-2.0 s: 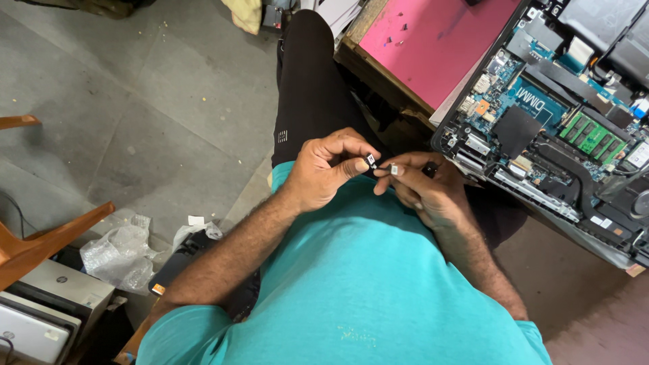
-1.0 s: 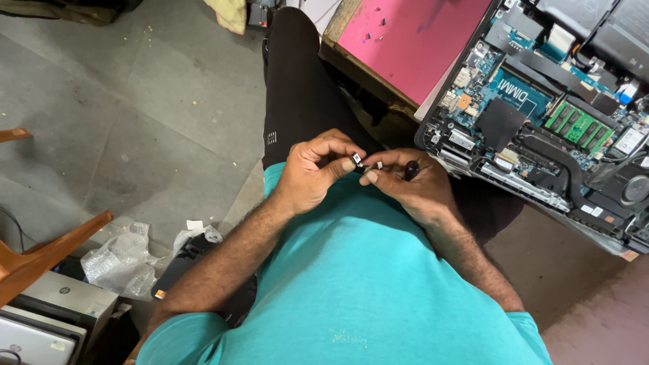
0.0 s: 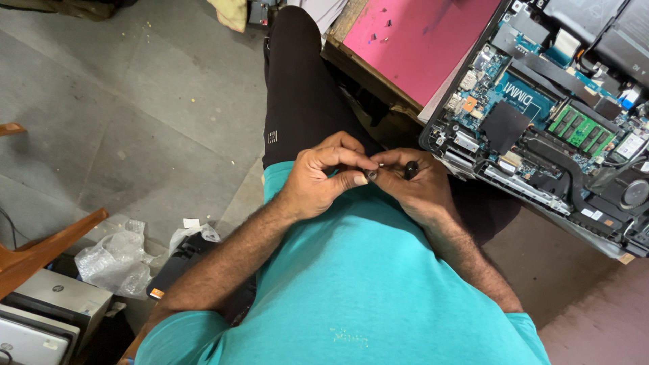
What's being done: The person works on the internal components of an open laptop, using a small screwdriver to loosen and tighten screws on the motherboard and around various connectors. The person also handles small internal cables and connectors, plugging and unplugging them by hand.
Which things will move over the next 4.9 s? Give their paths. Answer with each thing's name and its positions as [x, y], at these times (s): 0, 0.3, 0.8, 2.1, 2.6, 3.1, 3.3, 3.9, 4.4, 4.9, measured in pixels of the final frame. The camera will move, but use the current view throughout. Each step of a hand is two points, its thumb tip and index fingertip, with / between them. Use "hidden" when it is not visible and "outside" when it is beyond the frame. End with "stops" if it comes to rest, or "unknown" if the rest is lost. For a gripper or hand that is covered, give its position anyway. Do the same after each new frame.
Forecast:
small cable with white connector: [372, 173] [371, 174] [363, 174] [354, 177] [356, 178] [359, 178] [363, 181] [413, 214] [421, 221] [459, 250]
small black screwdriver: [411, 169] [410, 170] [400, 180] [383, 194] [385, 194] [392, 194] [397, 191] [447, 214] [452, 222] [493, 262]
left hand: [367, 179]/[372, 168] [366, 181]/[371, 169] [358, 172]/[365, 169] [358, 176]/[358, 168] [358, 179]/[359, 175] [340, 180]/[362, 171] [347, 186]/[366, 180] [394, 136]/[423, 131] [415, 119]/[490, 108] [374, 134]/[386, 124]
right hand: [371, 171]/[371, 165] [370, 172]/[371, 167] [362, 182]/[364, 176] [353, 187]/[352, 170] [357, 189]/[358, 178] [360, 187]/[364, 177] [364, 187]/[367, 177] [423, 204]/[418, 197] [437, 214]/[432, 209] [447, 267]/[465, 262]

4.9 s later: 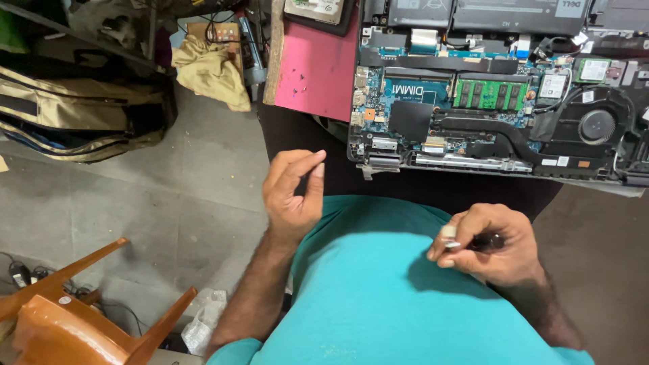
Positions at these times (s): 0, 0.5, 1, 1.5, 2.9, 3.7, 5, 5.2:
small cable with white connector: [450, 238] [410, 193] [399, 198] [394, 204] [383, 226] [413, 202] [388, 212] [386, 210]
small black screwdriver: [491, 241] [469, 223] [457, 218] [448, 217] [438, 247] [462, 205] [418, 251] [415, 253]
left hand: [322, 163]/[321, 153] [342, 196]/[338, 191] [384, 217]/[378, 192] [392, 218]/[388, 195] [381, 234]/[374, 226] [356, 204]/[359, 201] [376, 211]/[380, 204] [378, 212]/[382, 205]
right hand: [444, 260]/[460, 250] [414, 211]/[420, 201] [411, 218]/[418, 206] [406, 220]/[416, 195] [388, 232]/[388, 222] [413, 210]/[416, 205] [383, 219]/[404, 218] [383, 218]/[390, 215]

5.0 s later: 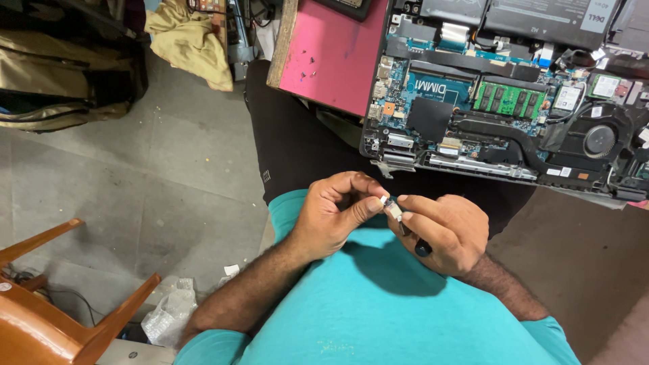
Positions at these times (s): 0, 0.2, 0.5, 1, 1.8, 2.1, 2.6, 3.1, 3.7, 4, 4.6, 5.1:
small cable with white connector: [391, 206] [390, 204] [390, 204] [386, 203] [435, 176] [406, 115] [391, 102] [390, 105] [413, 95] [420, 93] [424, 89] [417, 89]
small black screwdriver: [422, 246] [420, 248] [419, 247] [417, 251] [491, 217] [437, 136] [415, 132] [409, 137] [440, 127] [448, 124] [464, 101] [456, 103]
left hand: [377, 204]/[381, 197] [379, 205]/[383, 198] [383, 207]/[385, 200] [382, 204]/[382, 200] [385, 192]/[384, 188] [334, 141]/[331, 142] [325, 133]/[322, 134] stops
right hand: [385, 212]/[413, 213] [386, 212]/[400, 209] [392, 208]/[396, 205] [393, 212]/[392, 205] [439, 182]/[437, 176] [417, 110]/[409, 104] [402, 108]/[392, 94] [403, 106]/[386, 93] [415, 102]/[418, 91] [422, 98]/[429, 85] [425, 99]/[434, 84] [421, 94]/[424, 82]

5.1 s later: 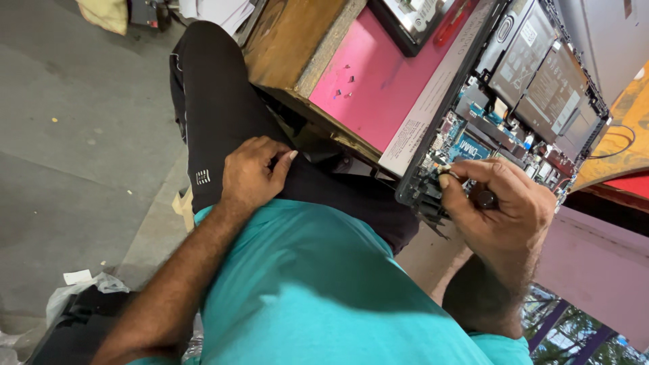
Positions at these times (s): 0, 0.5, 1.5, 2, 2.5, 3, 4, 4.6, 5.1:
small cable with white connector: [447, 170] [516, 205] [510, 279] [484, 271] [477, 284] [458, 284] [456, 250] [447, 177] [445, 169]
small black screwdriver: [484, 199] [553, 229] [559, 352] [519, 316] [509, 324] [512, 318] [510, 287] [473, 217] [473, 209]
left hand: [292, 154]/[287, 152] [319, 192]/[312, 188] [505, 288]/[491, 274] [484, 275]/[492, 270] [471, 278]/[496, 280] [459, 276]/[470, 278] [428, 246]/[423, 232] [426, 217]/[419, 201] [428, 216]/[419, 196]
right hand: [448, 175]/[458, 169] [520, 217]/[528, 213] [505, 284]/[581, 289] [480, 266]/[501, 266] [472, 272]/[494, 273] [462, 270]/[485, 268] [464, 248]/[481, 247] [447, 184]/[458, 177] [446, 177]/[456, 169]

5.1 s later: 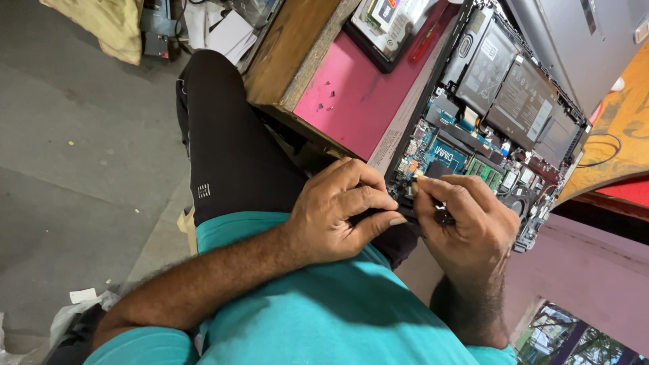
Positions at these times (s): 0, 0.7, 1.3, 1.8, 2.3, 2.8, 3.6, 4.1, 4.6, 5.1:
small black screwdriver: [443, 216] [453, 210] [452, 211] [446, 209] [447, 211] [450, 206] [448, 201] [455, 198] [454, 198] [445, 204]
right hand: [418, 186]/[426, 179] [424, 186]/[432, 176] [423, 190]/[433, 182] [419, 186]/[430, 179] [420, 185]/[429, 177] [422, 187]/[434, 181] [422, 182]/[435, 181] [428, 181]/[436, 167] [425, 179]/[433, 172] [422, 188]/[433, 178]

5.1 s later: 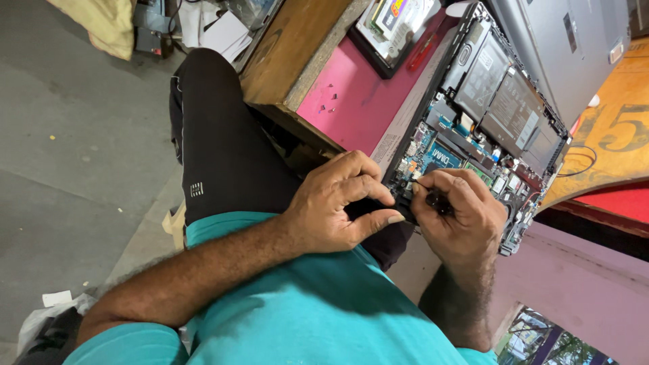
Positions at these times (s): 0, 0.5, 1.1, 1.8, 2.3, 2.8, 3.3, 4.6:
small cable with white connector: [416, 178] [415, 179] [436, 212] [406, 253] [403, 250] [400, 253] [393, 271] [374, 279]
small black screwdriver: [439, 202] [438, 197] [466, 236] [441, 267] [412, 253] [413, 253] [400, 256] [402, 291]
left hand: [397, 221]/[385, 200] [397, 220]/[385, 198] [395, 229]/[386, 206] [412, 271]/[426, 258] [421, 268]/[439, 257] [399, 262]/[438, 260] [377, 258]/[429, 265] [378, 275]/[370, 265]
right hand: [417, 186]/[429, 177] [416, 189]/[424, 175] [440, 218]/[452, 210] [412, 246]/[426, 245] [384, 247]/[387, 240] [392, 248]/[386, 241] [386, 252]/[372, 249] [370, 269]/[382, 269]

